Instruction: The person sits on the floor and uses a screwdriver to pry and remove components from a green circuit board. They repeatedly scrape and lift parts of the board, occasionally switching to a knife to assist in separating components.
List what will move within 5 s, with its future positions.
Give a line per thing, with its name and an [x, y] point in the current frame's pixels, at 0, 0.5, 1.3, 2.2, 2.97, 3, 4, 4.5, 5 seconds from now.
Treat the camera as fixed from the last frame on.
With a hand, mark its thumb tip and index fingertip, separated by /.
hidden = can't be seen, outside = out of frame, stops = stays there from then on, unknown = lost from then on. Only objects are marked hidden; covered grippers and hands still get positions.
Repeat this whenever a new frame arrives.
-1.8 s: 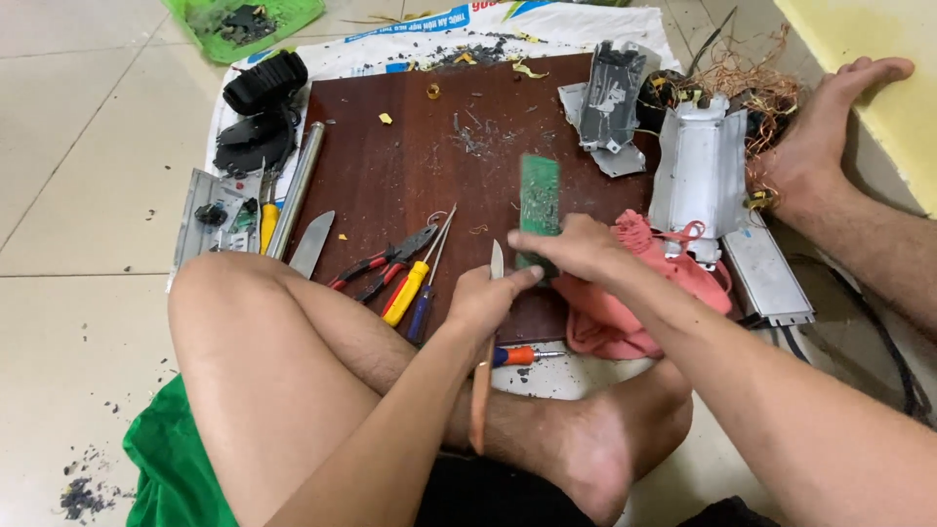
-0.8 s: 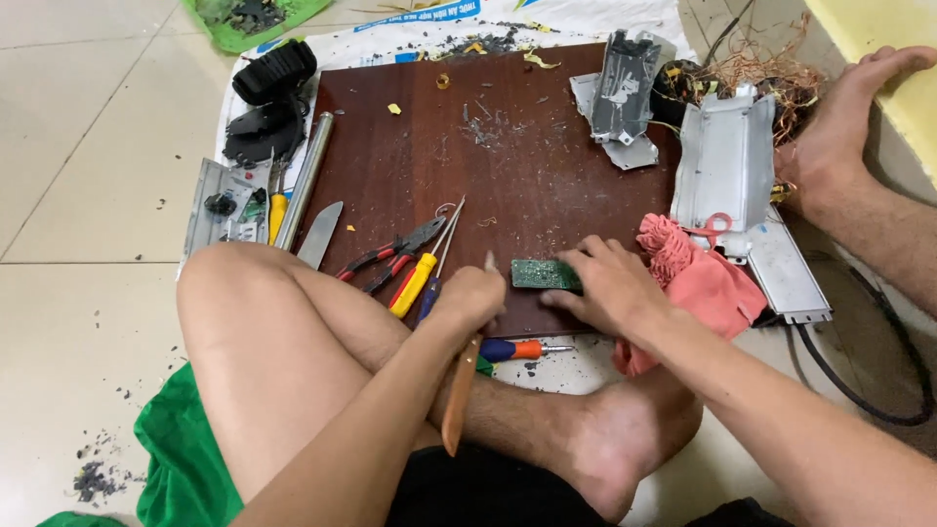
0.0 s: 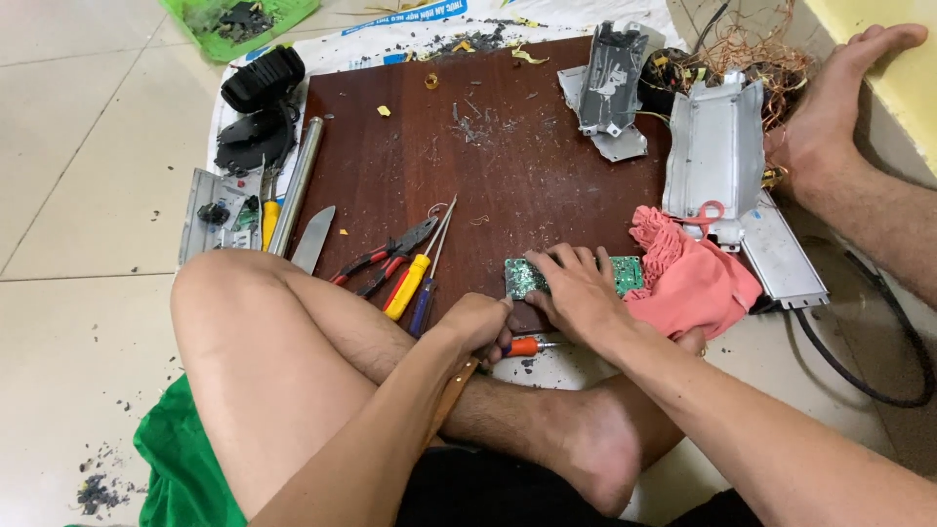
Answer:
green circuit board: [572, 275] [555, 252] [542, 252] [552, 269] [567, 255] [569, 255] [568, 275] [556, 252] [566, 280]
wooden-handled knife: [466, 373] [463, 332] [485, 313] stops
blue-handled screwdriver: [429, 283] [429, 283] [429, 253] hidden hidden hidden hidden hidden hidden
left hand: [504, 304]/[513, 329] [480, 284]/[482, 289] [422, 284]/[414, 275] [513, 307]/[516, 298] [567, 300]/[556, 280] [567, 298]/[555, 274] [555, 301]/[549, 308] [568, 297]/[546, 281] [550, 306]/[543, 311]
right hand: [531, 296]/[529, 257] [549, 267]/[572, 239] [536, 272]/[560, 241] [550, 294]/[577, 253] [578, 293]/[597, 246] [574, 289]/[597, 244] [573, 311]/[595, 258] [582, 314]/[583, 266] [559, 305]/[592, 266]

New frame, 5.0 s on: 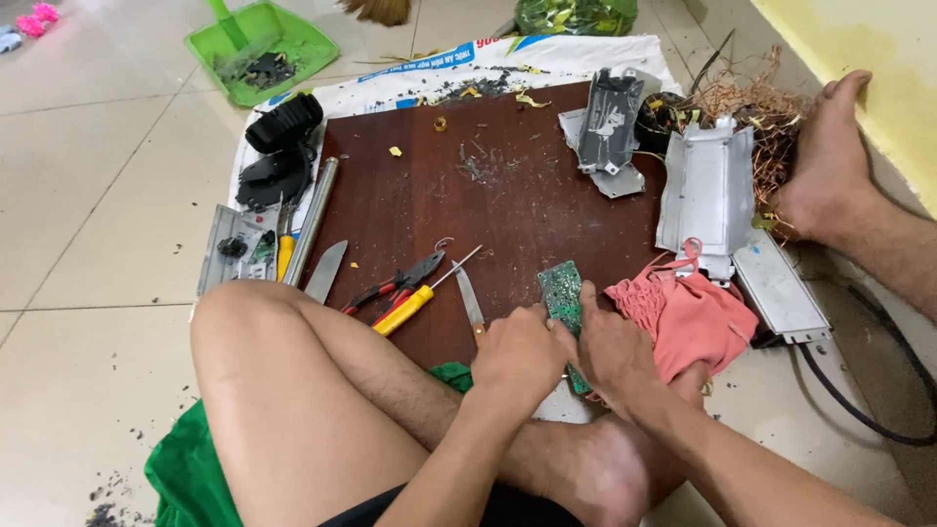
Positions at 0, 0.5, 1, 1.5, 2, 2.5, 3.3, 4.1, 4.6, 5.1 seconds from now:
left hand: [548, 326]/[543, 332] [535, 351]/[525, 311] [544, 355]/[535, 316] [558, 330]/[546, 327] [555, 331]/[539, 330] [564, 342]/[549, 315] [552, 358]/[537, 318] [556, 340]/[546, 331] [565, 353]/[543, 317] [558, 349]/[550, 312]
right hand: [559, 327]/[591, 290] [561, 333]/[587, 288] [584, 339]/[585, 287] [579, 338]/[594, 289] [567, 333]/[590, 284] [580, 330]/[603, 284] [586, 335]/[591, 287] [561, 321]/[598, 288] [554, 318]/[603, 289] [587, 333]/[597, 282]

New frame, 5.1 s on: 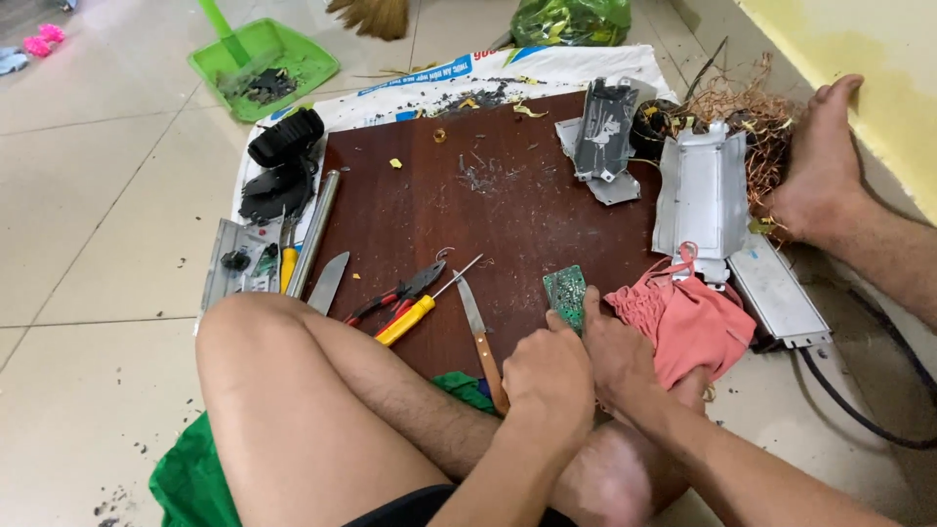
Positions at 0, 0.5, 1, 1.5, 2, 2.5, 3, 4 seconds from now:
green circuit board: [568, 300] [570, 304] [569, 282] [565, 277] [573, 288] [583, 288] [584, 288] [572, 296]
left hand: [556, 354]/[547, 318] [559, 332]/[549, 327] [591, 327]/[581, 302] [590, 289]/[565, 305] [592, 344]/[588, 299] [592, 349]/[583, 318] [592, 349]/[585, 311] [575, 381]/[559, 319]
right hand: [584, 338]/[594, 288] [572, 331]/[594, 290] [597, 339]/[588, 311] [576, 329]/[578, 303] [585, 327]/[592, 289] [604, 326]/[608, 289] [594, 319]/[605, 290] [570, 325]/[603, 285]

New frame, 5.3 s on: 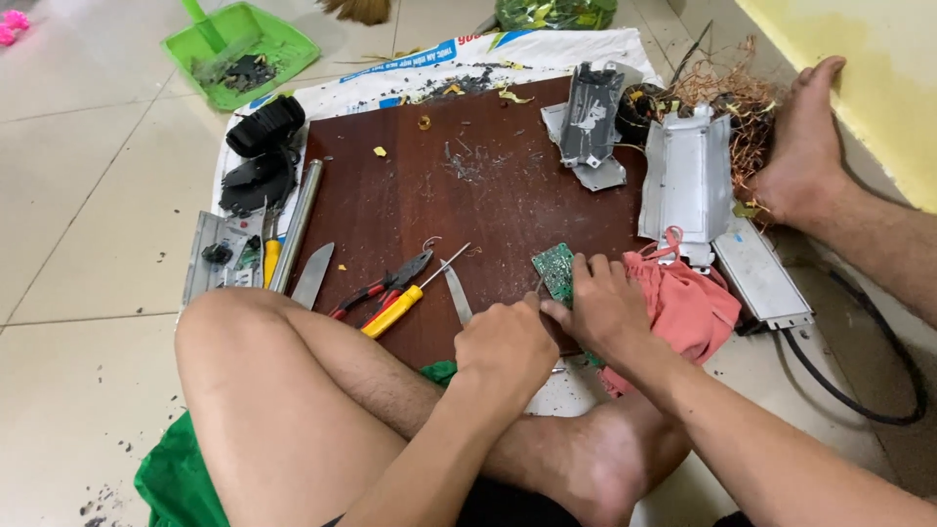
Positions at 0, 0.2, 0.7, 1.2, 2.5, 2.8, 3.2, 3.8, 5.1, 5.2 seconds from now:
green circuit board: [559, 278] [554, 286] [565, 258] [576, 281] [586, 288] [588, 287] [592, 290] stops
blue-handled screwdriver: [536, 290] [520, 286] [494, 294] [510, 308] [517, 307] [522, 306] [535, 297] hidden [540, 306] [542, 305]
left hand: [528, 329]/[525, 305] [508, 344]/[509, 310] [488, 351]/[483, 320] [497, 374]/[498, 356] [498, 357]/[508, 333] [508, 354]/[509, 324] [530, 343]/[536, 330] [537, 354]/[521, 327] [531, 355]/[530, 341] [529, 354]/[530, 337]
right hand: [553, 307]/[583, 262] [566, 320]/[566, 269] [565, 291]/[532, 244] [538, 299]/[543, 274] [543, 304]/[551, 272] [544, 302]/[552, 271] [547, 302]/[557, 271] [543, 300]/[554, 265] [558, 315]/[559, 275] [561, 311]/[564, 282]

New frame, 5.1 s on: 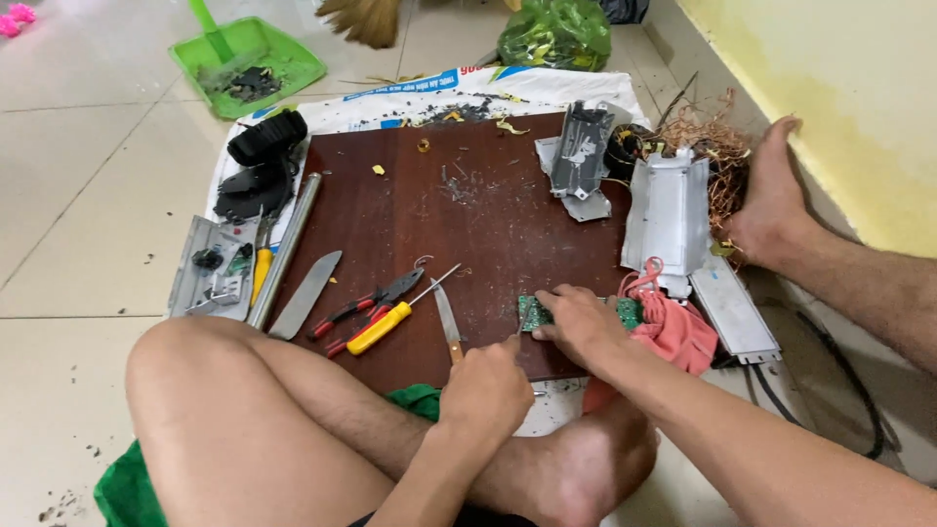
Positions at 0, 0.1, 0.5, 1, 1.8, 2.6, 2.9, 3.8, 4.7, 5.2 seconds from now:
blue-handled screwdriver: [520, 326] [528, 326] hidden hidden hidden hidden hidden hidden [387, 294] [412, 319]
left hand: [511, 375]/[511, 362] [508, 374]/[510, 357] [525, 358]/[519, 354] [525, 359]/[513, 352] [523, 353]/[525, 331] [533, 360]/[520, 338] [527, 357]/[514, 339] [534, 357]/[522, 344] [401, 330]/[399, 302] [400, 319]/[387, 318]
right hand: [540, 334]/[541, 295] [542, 331]/[545, 302] [546, 322]/[545, 287] [544, 331]/[539, 292] [544, 329]/[544, 295] [532, 326]/[542, 285] [534, 328]/[537, 292] [531, 328]/[539, 293] [535, 304]/[539, 285] [527, 315]/[526, 297]

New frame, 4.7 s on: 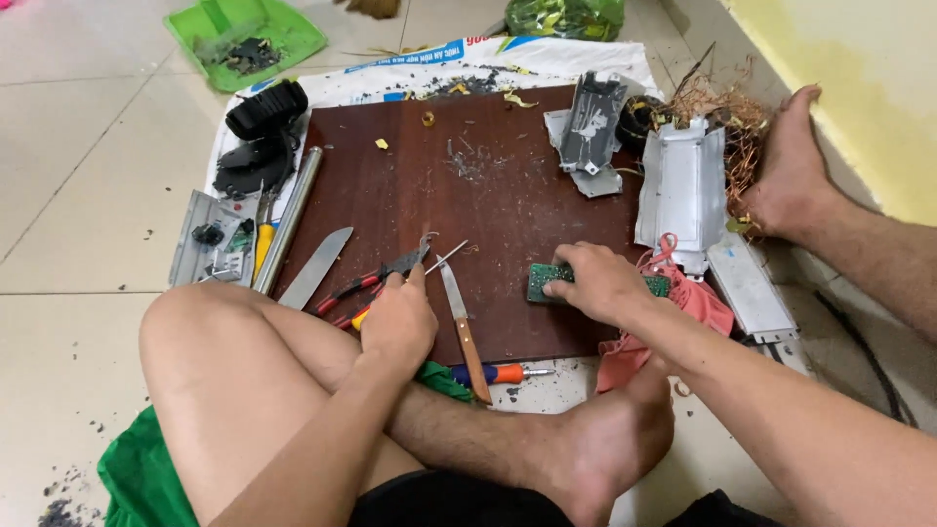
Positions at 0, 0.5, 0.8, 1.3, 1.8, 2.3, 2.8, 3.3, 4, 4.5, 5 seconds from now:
green circuit board: [589, 284] [591, 293] [571, 325] [594, 294] [599, 295] [610, 295] [614, 299] [613, 298] [605, 295] [607, 295] [600, 301]
blue-handled screwdriver: [422, 261] [447, 289] stops
yellow-handled screwdriver: [384, 303] [417, 280] [489, 306] [514, 323] [520, 327] [496, 329] [475, 331] [508, 328] [427, 290] [452, 259] [452, 259]
left hand: [415, 306]/[414, 277] [414, 295]/[401, 293] [492, 323]/[480, 315] [516, 334]/[512, 317] [521, 338]/[518, 319] [554, 315]/[548, 328] [472, 317]/[481, 316] [513, 337]/[517, 325] [438, 319]/[436, 282] [468, 298]/[446, 289] [465, 302]/[440, 296]
right hand: [554, 288]/[559, 268] [545, 298]/[544, 280] [549, 308]/[544, 301] [564, 299]/[559, 281] [564, 300]/[560, 282] [563, 303]/[565, 279] [571, 300]/[567, 277] [571, 295]/[571, 277] [557, 298]/[566, 268] [561, 308]/[562, 269] [547, 323]/[554, 278]

